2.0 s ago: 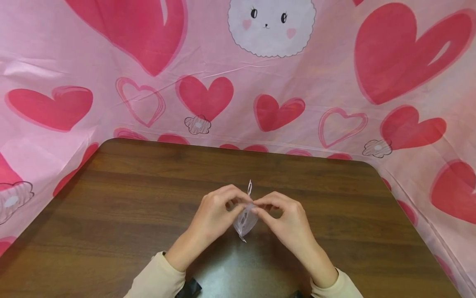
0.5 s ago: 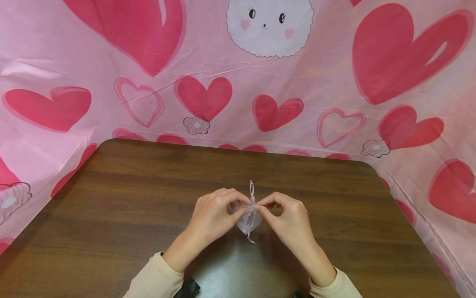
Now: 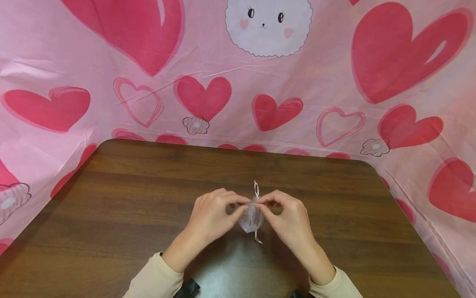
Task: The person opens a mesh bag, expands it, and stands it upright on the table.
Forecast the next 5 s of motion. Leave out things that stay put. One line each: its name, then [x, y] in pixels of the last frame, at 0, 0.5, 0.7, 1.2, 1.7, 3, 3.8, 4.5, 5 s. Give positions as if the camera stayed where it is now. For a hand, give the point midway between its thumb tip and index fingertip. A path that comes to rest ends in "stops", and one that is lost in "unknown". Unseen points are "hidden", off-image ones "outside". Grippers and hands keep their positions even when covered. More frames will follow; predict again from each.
small sheer white mesh drawstring bag: [251, 217] [245, 213] [246, 211] [246, 208] [248, 206] [244, 206] [247, 202] [249, 203] [246, 217]
left hand: [248, 207] [243, 204] [240, 202] [237, 200] [240, 200] [238, 195] [237, 202] [239, 199] [243, 206]

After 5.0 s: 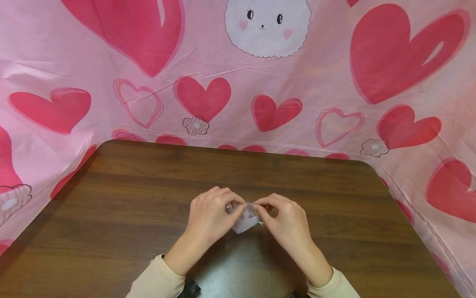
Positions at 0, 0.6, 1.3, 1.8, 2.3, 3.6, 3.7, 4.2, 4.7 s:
small sheer white mesh drawstring bag: [246, 218] [244, 209] [249, 201] [249, 201] [250, 206] [245, 206] [245, 206] [247, 216] [243, 204]
left hand: [243, 207] [236, 198] [235, 197] [236, 201] [242, 201] [237, 196] [237, 196] [246, 207] [235, 195]

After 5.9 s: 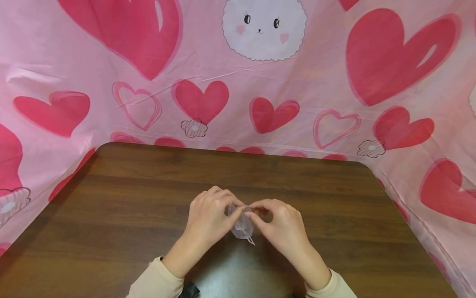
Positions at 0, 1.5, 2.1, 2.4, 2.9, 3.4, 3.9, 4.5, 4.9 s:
small sheer white mesh drawstring bag: [242, 224] [245, 207] [244, 203] [244, 203] [250, 201] [250, 196] [247, 208] [243, 218] [243, 220]
left hand: [243, 208] [236, 196] [236, 195] [235, 194] [238, 196] [229, 197] [221, 192] [230, 201] [232, 205]
right hand: [249, 215] [254, 207] [257, 204] [255, 205] [262, 198] [267, 193] [260, 202] [254, 209] [253, 211]

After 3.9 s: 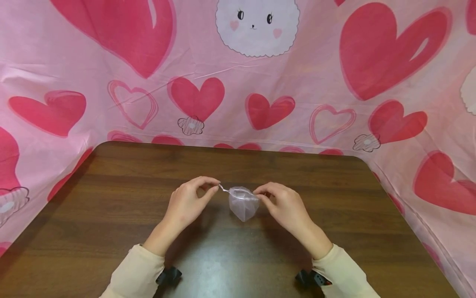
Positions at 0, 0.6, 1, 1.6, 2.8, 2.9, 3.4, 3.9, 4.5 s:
small sheer white mesh drawstring bag: [243, 204] [240, 213] [240, 215] [240, 214] [243, 220] [243, 220] [243, 218] [245, 219] [246, 212]
left hand: [218, 188] [227, 197] [229, 201] [233, 201] [227, 212] [226, 212] [233, 209] [238, 207] [242, 203]
right hand: [256, 197] [251, 204] [249, 206] [245, 201] [250, 210] [250, 210] [249, 208] [246, 205] [252, 199]

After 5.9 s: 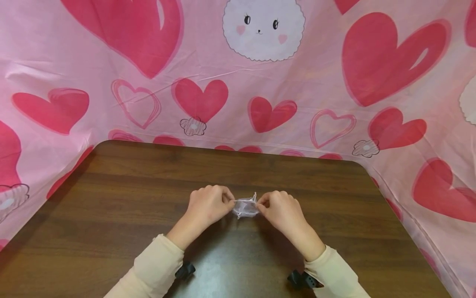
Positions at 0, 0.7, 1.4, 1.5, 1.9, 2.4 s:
left hand: [233, 203] [239, 201] [241, 203] [240, 203] [239, 196] [242, 195]
right hand: [257, 208] [254, 199] [256, 197] stops

